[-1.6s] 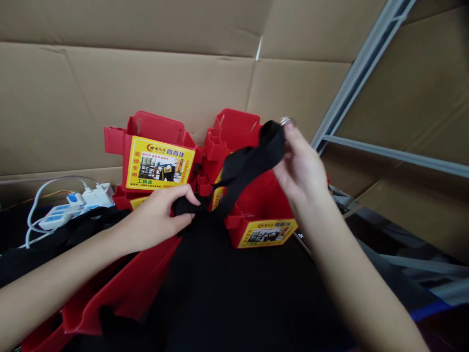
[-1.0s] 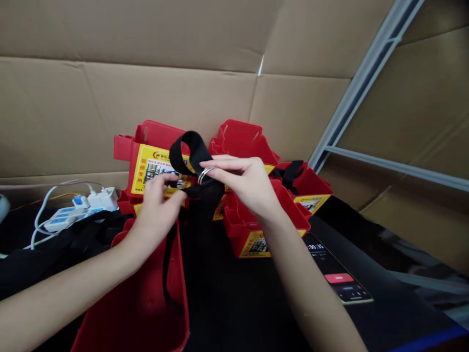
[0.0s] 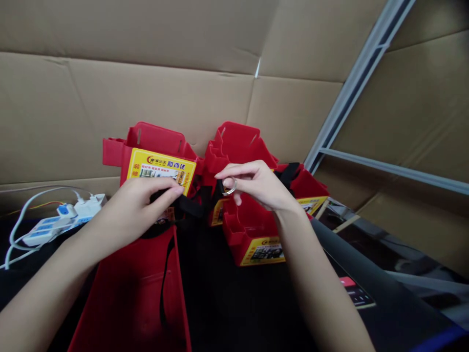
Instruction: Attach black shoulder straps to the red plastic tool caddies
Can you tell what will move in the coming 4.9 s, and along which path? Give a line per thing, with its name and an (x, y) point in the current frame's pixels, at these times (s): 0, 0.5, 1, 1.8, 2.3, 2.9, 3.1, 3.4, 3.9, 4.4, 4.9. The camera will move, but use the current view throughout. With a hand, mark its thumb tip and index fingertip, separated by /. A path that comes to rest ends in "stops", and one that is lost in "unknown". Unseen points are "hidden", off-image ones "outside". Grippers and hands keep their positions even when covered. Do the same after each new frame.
black shoulder strap with metal rings: (193, 203) (178, 202) (181, 206) (178, 204) (175, 203) (172, 207) (171, 210) (169, 217) (182, 201) (191, 188) (193, 206)
left hand: (184, 189)/(185, 197) (175, 185)/(164, 198) (176, 190)/(167, 203) (188, 202)/(175, 211) (185, 202)/(169, 205) (182, 196)/(179, 187) (183, 196)/(176, 191) (184, 201)/(174, 193) (182, 200)/(172, 194) (181, 198)/(173, 193) (177, 195)/(174, 192)
right hand: (220, 183)/(212, 179) (195, 200)/(183, 197) (191, 198)/(175, 191) (190, 194)/(182, 185) (188, 191)/(186, 191) (185, 189)/(185, 178) (178, 198)/(180, 186) (186, 183)/(189, 178) (214, 161)/(218, 158) (214, 158)/(214, 167) (191, 179)/(203, 197)

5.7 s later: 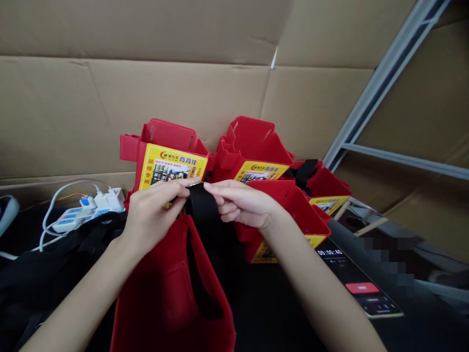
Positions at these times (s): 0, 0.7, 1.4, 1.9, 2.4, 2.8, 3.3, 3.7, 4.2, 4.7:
black shoulder strap with metal rings: (202, 205) (198, 212) (197, 182) (186, 193) (198, 184) (195, 205) (204, 185) (215, 180) (224, 176) (243, 177)
left hand: (186, 193)/(192, 200) (195, 198)/(189, 203) (179, 186)/(161, 186) (166, 171)/(157, 173) (172, 172)/(162, 172) (189, 186)/(180, 184) (193, 191)/(187, 188) (197, 201)/(188, 196) (197, 209)/(186, 208) (197, 202)/(187, 198)
right hand: (203, 184)/(220, 197) (207, 186)/(200, 194) (242, 159)/(247, 159) (311, 130)/(326, 125) (332, 113)/(319, 122) (207, 194)/(194, 185) (226, 160)/(217, 148) (243, 151)/(257, 117) (253, 150)/(286, 104) (335, 127)/(362, 102)

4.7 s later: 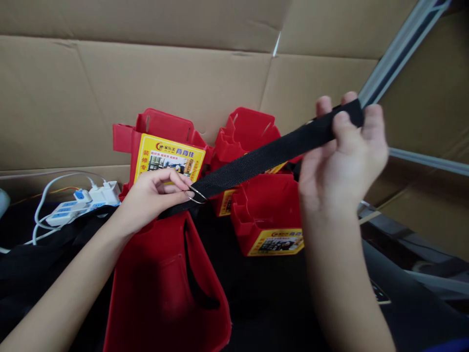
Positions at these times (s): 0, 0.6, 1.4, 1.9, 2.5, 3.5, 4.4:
black shoulder strap with metal rings: (242, 169) (239, 170) (202, 184) (197, 180) (194, 185) (194, 189) (186, 186)
left hand: (193, 194)/(184, 190) (174, 192)/(169, 189) (180, 188)/(174, 183) (182, 189)/(177, 181) (182, 188)/(179, 183) (185, 190)/(182, 184) (186, 187)/(179, 186)
right hand: (339, 116)/(369, 89) (294, 113)/(284, 82) (211, 165)/(203, 155) (205, 172)/(199, 164) (206, 173)/(194, 171) (194, 184)/(193, 179) (191, 187)/(185, 180)

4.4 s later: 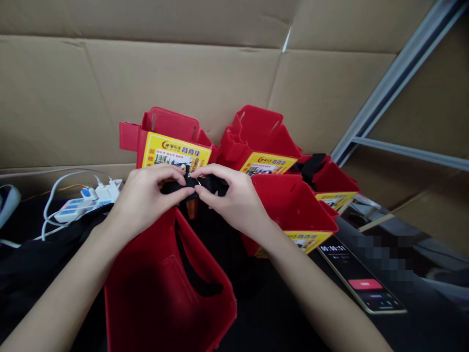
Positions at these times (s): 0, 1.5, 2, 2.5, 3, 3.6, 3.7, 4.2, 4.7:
black shoulder strap with metal rings: (192, 186) (193, 186) (191, 188) (176, 178) (177, 189) (193, 198) (191, 194) (181, 187) (183, 186)
left hand: (192, 187)/(185, 186) (173, 180)/(169, 183) (178, 181)/(174, 180) unknown
right hand: (197, 187)/(192, 180) (195, 198)/(197, 175) (199, 202)/(200, 177) (210, 194)/(207, 175) (217, 196)/(213, 179) (199, 206)/(193, 188) (203, 201)/(199, 184) (216, 193)/(213, 173) (226, 190)/(222, 168)

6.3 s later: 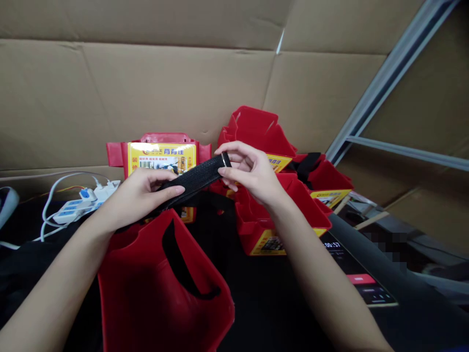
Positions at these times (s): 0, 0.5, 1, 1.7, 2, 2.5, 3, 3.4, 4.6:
black shoulder strap with metal rings: (194, 180) (193, 184) (187, 193) (194, 189) (178, 179) (165, 164) (208, 227) (189, 221) (176, 233)
red plastic tool caddy: (164, 284) (164, 284) (164, 284) (164, 284) (164, 284) (202, 269) (200, 271) (206, 268) (207, 266)
left hand: (185, 188)/(183, 195) (179, 188)/(175, 187) (175, 204)/(174, 197) (193, 190)/(187, 190) (179, 175)/(175, 171) (160, 158)/(157, 151) (182, 246)/(206, 255) (154, 207)/(169, 189) (128, 227)/(127, 223)
right hand: (217, 169)/(217, 154) (213, 175)/(209, 162) (199, 187)/(195, 178) (207, 187)/(202, 164) (192, 233)/(203, 203) (200, 208)/(188, 208) (223, 231)/(190, 212) (209, 211)/(190, 202) (216, 259)/(208, 260)

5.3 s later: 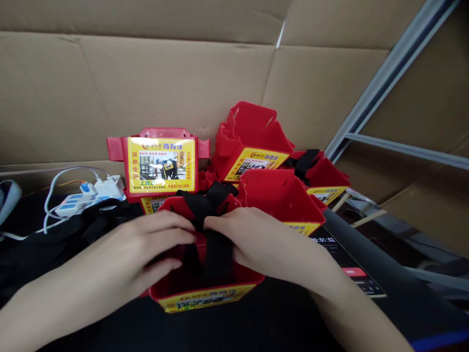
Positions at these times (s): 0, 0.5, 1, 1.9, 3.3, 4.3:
black shoulder strap with metal rings: (211, 235) (207, 242) (197, 243) (201, 252) (194, 245) (189, 248)
red plastic tool caddy: (205, 256) (205, 256) (205, 256) (196, 265) (194, 263) (191, 263)
left hand: (176, 254)/(196, 239) (190, 227)/(185, 233) (173, 235)/(188, 238) (199, 221)/(198, 225) (202, 227)/(205, 236) (172, 205)/(176, 207)
right hand: (226, 236)/(212, 237) (237, 251)/(206, 240) (207, 256)/(198, 251) (211, 210)/(213, 205) (207, 276)/(199, 278) (215, 243)/(200, 238)

